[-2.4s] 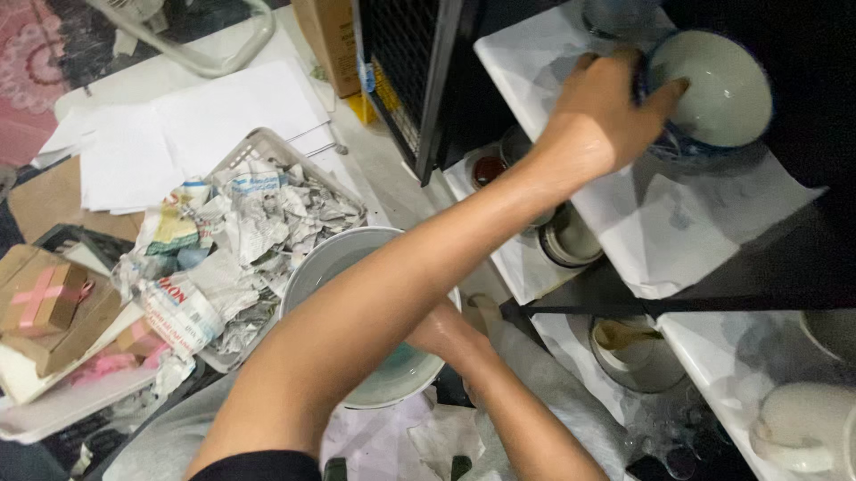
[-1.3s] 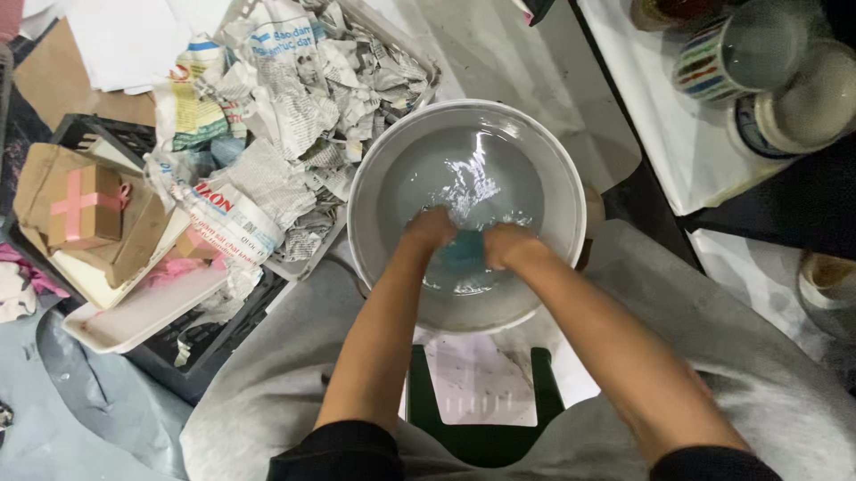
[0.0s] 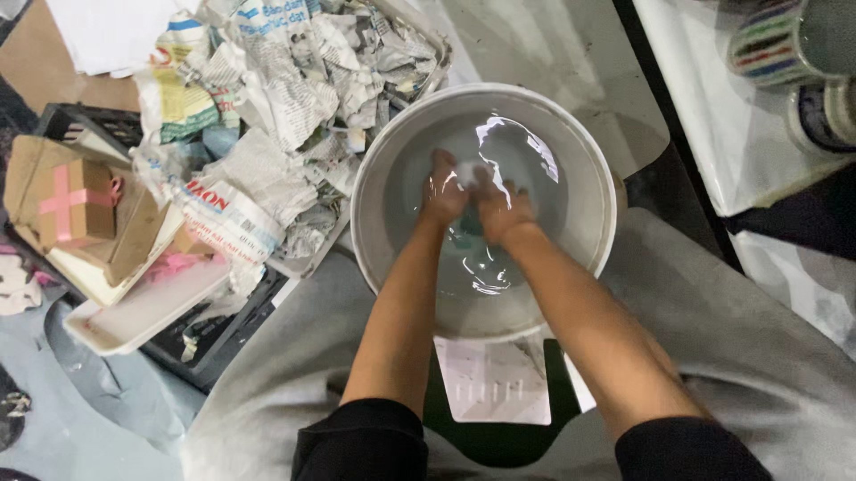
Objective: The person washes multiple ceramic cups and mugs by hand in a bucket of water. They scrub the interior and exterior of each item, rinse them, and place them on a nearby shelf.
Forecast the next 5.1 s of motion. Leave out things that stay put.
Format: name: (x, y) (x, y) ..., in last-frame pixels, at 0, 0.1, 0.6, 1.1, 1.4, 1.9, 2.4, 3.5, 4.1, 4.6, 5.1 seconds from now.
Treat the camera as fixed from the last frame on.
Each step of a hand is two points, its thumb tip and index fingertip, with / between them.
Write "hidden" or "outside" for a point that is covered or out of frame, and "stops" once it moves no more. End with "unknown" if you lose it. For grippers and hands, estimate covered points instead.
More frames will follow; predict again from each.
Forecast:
blue and white checkered cup: hidden (473, 169) (480, 185) (491, 177) (485, 193) (469, 234) (472, 210) (478, 203) (484, 200) (483, 195) (484, 227)
left hand: (468, 188)/(450, 160) (467, 186)/(447, 150) (464, 171)/(463, 159) (481, 160)/(483, 157) (469, 187)/(472, 171) (456, 215)/(467, 212) (464, 171)/(466, 169) (435, 162)/(462, 159) (465, 193)/(466, 158) (474, 177)/(477, 150) (469, 164)/(466, 190)
right hand: (486, 224)/(472, 192) (488, 219)/(474, 194) (493, 229)/(491, 214) (498, 242)/(478, 204) (500, 253)/(488, 239) (460, 276)/(463, 242) (444, 235)/(450, 206) (476, 223)/(464, 198) (478, 271)/(458, 230) (475, 264)/(476, 236) (461, 253)/(470, 238)

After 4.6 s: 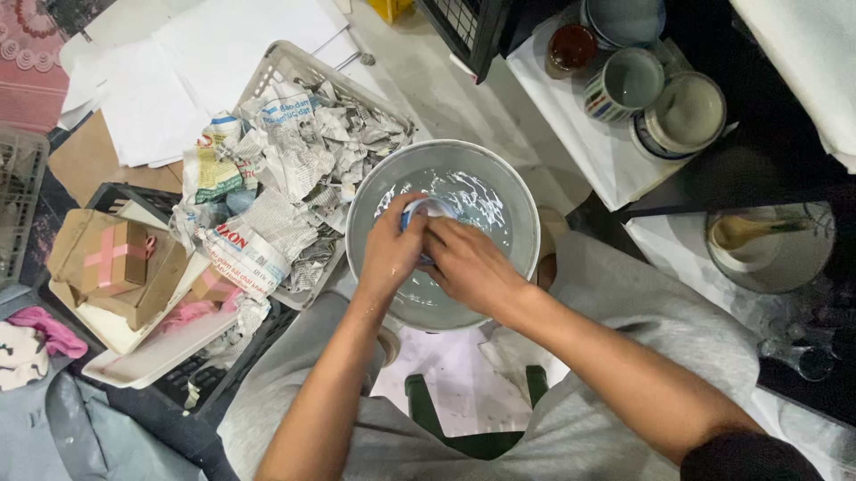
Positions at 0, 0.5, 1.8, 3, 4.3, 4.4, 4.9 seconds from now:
blue and white checkered cup: (427, 222) (427, 238) (432, 229) (415, 212) (444, 224) (446, 229) (443, 216)
left hand: (420, 211)/(422, 196) (412, 197)/(415, 219) (416, 193)/(433, 201) (404, 187)/(421, 186) (432, 225)/(453, 203) (432, 195)/(461, 203) (406, 180)/(430, 183)
right hand: (427, 271)/(423, 247) (410, 250)/(418, 246) (425, 208)/(431, 223) (413, 261)/(409, 243) (426, 267)/(452, 254) (432, 235)/(451, 237) (432, 223)/(443, 181)

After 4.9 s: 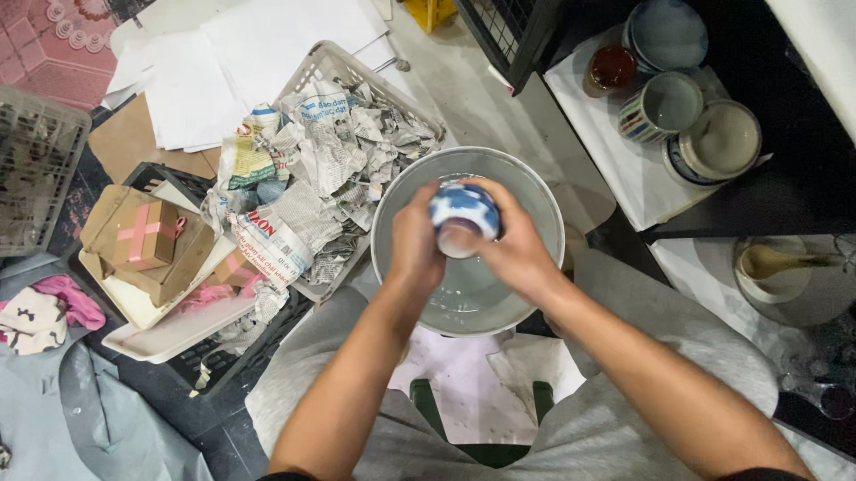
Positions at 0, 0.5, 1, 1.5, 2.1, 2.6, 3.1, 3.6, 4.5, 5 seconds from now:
blue and white checkered cup: (463, 218) (480, 241) (667, 43) hidden hidden hidden hidden hidden hidden hidden
tall teal mug: hidden hidden (469, 236) (469, 236) (469, 236) (469, 236) (465, 232) (461, 229) (446, 224) (416, 232)
left hand: (428, 181)/(451, 186) (385, 165)/(396, 171) (468, 198)/(465, 192) (486, 235)/(467, 219) (453, 248)/(441, 234) (457, 237)/(446, 239) (466, 261)/(453, 253) (460, 245)/(458, 235) (462, 225)/(446, 211) (450, 251)/(432, 208)
right hand: (455, 222)/(466, 183) (481, 276)/(475, 223) (637, 96)/(684, 64) unknown

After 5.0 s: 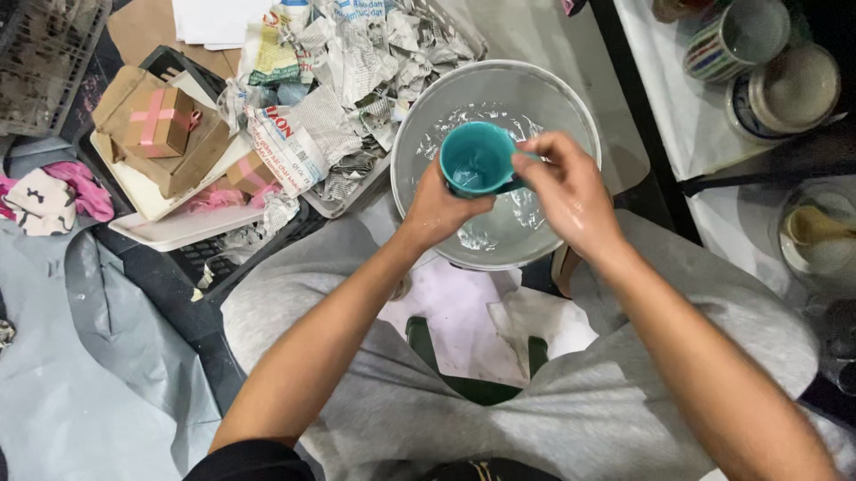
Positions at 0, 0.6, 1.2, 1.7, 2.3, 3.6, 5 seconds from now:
tall teal mug: (479, 160) (487, 175) (487, 172) (504, 170) (501, 155) (505, 176) (499, 156)
left hand: (491, 199)/(479, 149) (489, 212)/(478, 160) (462, 158)/(469, 167) (512, 188)/(511, 194) (471, 135)/(504, 156) (501, 133)/(501, 146) (523, 160)/(489, 140)
right hand: (519, 158)/(524, 150) (468, 215)/(483, 199) (475, 143)/(478, 159) (511, 118)/(518, 169) (466, 181)/(518, 131) (548, 142)/(525, 152) (536, 123)/(519, 122)

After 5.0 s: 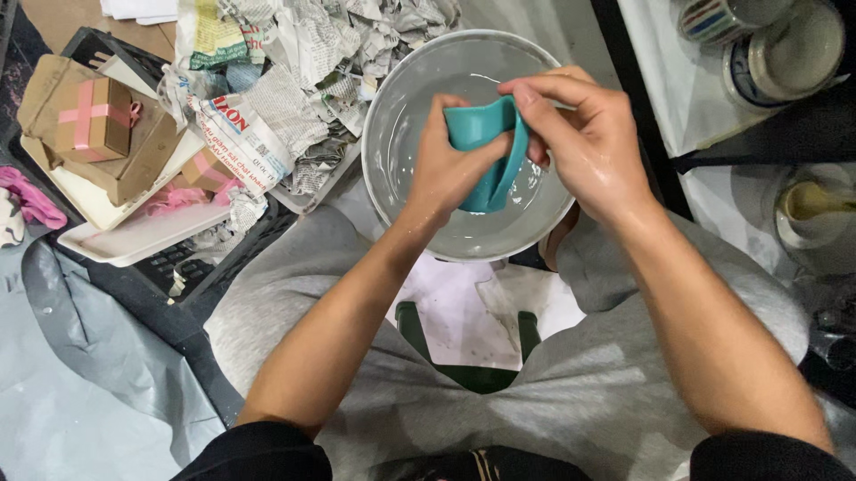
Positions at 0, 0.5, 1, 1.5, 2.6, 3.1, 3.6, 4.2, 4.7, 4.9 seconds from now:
tall teal mug: (484, 152) (490, 123) (512, 143) (539, 109) (521, 140) (507, 152) (497, 109) (495, 138) (525, 132) (530, 131)
left hand: (511, 136)/(472, 113) (472, 88)/(498, 93) (473, 100)/(468, 107) (479, 106)/(463, 123) (514, 129)/(484, 149) (523, 144)/(494, 148) (428, 61)/(441, 118) (485, 88)/(461, 112) (496, 117)/(490, 69) (551, 187)/(512, 47)
right hand: (525, 97)/(505, 95) (480, 191)/(502, 66) (510, 194)/(510, 104) (509, 157)/(532, 84) (495, 188)/(493, 110) (491, 192)/(489, 120) (488, 146)/(500, 73) (464, 194)/(476, 128) (485, 162)/(518, 101) (487, 159)/(547, 90)

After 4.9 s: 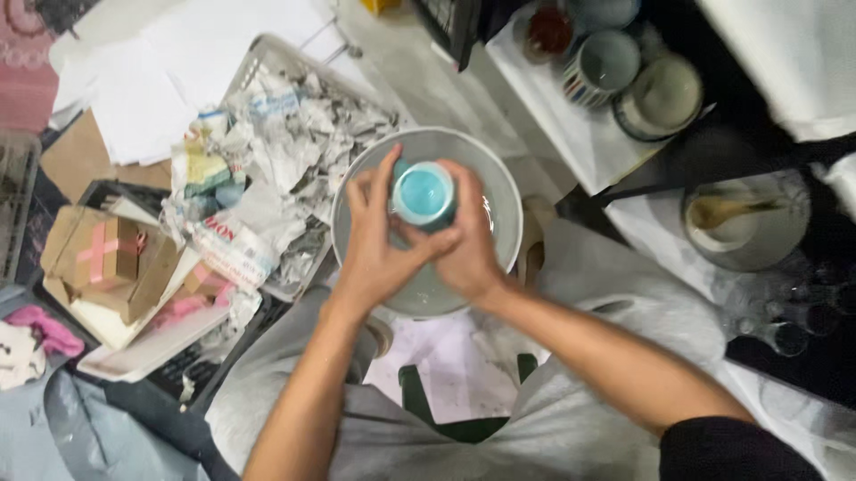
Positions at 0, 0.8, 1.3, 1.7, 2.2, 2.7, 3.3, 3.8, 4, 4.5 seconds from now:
tall teal mug: (424, 198) outside hidden hidden hidden hidden hidden hidden hidden hidden
white ceramic mug: hidden outside outside outside outside outside outside outside outside (845, 304)
left hand: (451, 236)/(394, 144) outside unknown
right hand: (400, 224)/(429, 166) (402, 290)/(393, 266) (404, 297)/(390, 273) (408, 296)/(398, 270) (635, 358)/(667, 349) outside outside outside outside outside

